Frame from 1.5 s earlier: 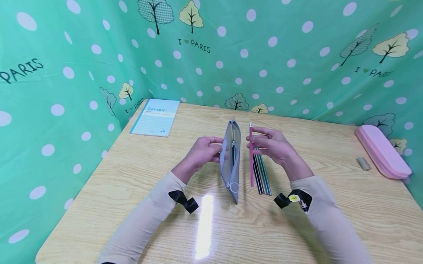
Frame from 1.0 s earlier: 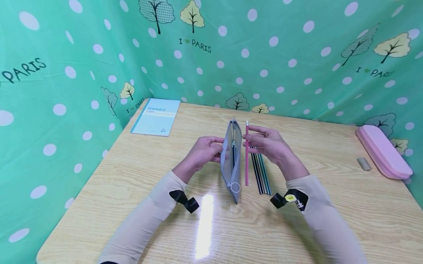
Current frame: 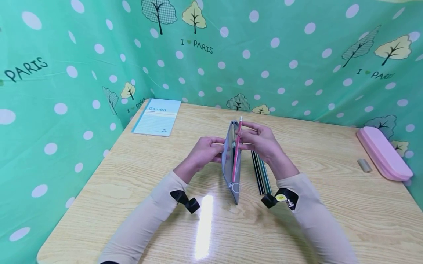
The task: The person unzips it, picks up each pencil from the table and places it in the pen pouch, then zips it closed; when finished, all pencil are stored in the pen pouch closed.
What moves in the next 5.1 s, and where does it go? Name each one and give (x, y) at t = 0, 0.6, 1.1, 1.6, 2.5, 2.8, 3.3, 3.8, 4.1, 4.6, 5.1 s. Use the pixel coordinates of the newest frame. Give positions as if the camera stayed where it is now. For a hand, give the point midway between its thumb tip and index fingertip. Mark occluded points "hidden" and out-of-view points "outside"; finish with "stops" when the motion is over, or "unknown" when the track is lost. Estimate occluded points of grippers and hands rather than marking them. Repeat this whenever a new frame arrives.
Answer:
right hand: (238, 128) (236, 127) (235, 128) (232, 132) (248, 134) (261, 137) (271, 146) (270, 150) (269, 153) (266, 155) (264, 155)

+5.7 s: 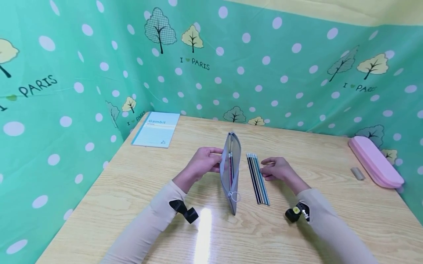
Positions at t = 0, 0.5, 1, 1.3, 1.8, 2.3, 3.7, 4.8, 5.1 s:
light blue pencil: (262, 180) (263, 180) (267, 181) (268, 177) (272, 165) (273, 163) (253, 158) (236, 154) (236, 154)
right hand: (259, 168) (259, 169) (262, 168) (266, 162) (270, 151) (272, 149) (255, 137) (239, 133) (238, 133)

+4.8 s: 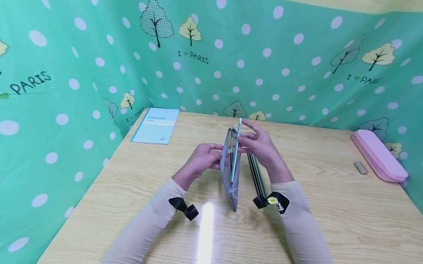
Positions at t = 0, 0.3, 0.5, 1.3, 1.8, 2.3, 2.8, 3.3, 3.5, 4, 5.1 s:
right hand: (239, 129) (238, 129) (237, 130) (235, 132) (238, 131) (247, 130) (249, 133) (256, 140) (263, 145) (266, 149) (261, 157)

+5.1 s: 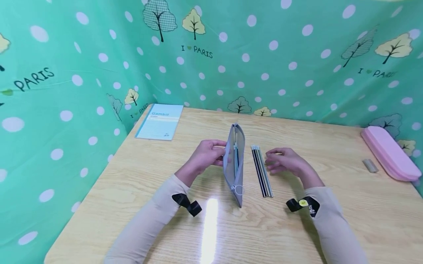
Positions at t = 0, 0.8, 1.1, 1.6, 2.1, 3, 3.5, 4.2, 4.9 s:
teal pencil: (265, 171) (265, 171) (267, 172) (271, 172) (273, 164) (275, 155) (269, 156) (255, 152) (246, 148)
right hand: (266, 155) (261, 160) (262, 162) (265, 161) (270, 153) (268, 144) (262, 142) (252, 135) (243, 131)

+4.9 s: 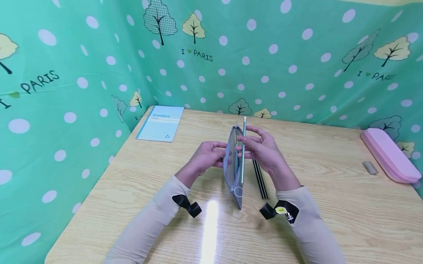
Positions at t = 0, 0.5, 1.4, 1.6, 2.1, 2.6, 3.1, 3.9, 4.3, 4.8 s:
right hand: (242, 133) (240, 134) (236, 132) (235, 134) (240, 138) (256, 133) (253, 142) (268, 154) (267, 158) (260, 160)

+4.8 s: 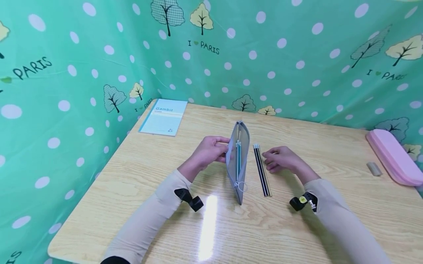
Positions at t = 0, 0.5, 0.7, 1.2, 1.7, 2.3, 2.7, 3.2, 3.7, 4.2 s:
yellow pencil: (264, 170) (264, 170) (268, 171) (273, 171) (277, 166) (280, 161) (281, 159) (275, 157) (260, 153) (253, 149)
right hand: (263, 156) (261, 160) (262, 160) (265, 157) (270, 151) (275, 142) (274, 139) (269, 136) (255, 129) (248, 127)

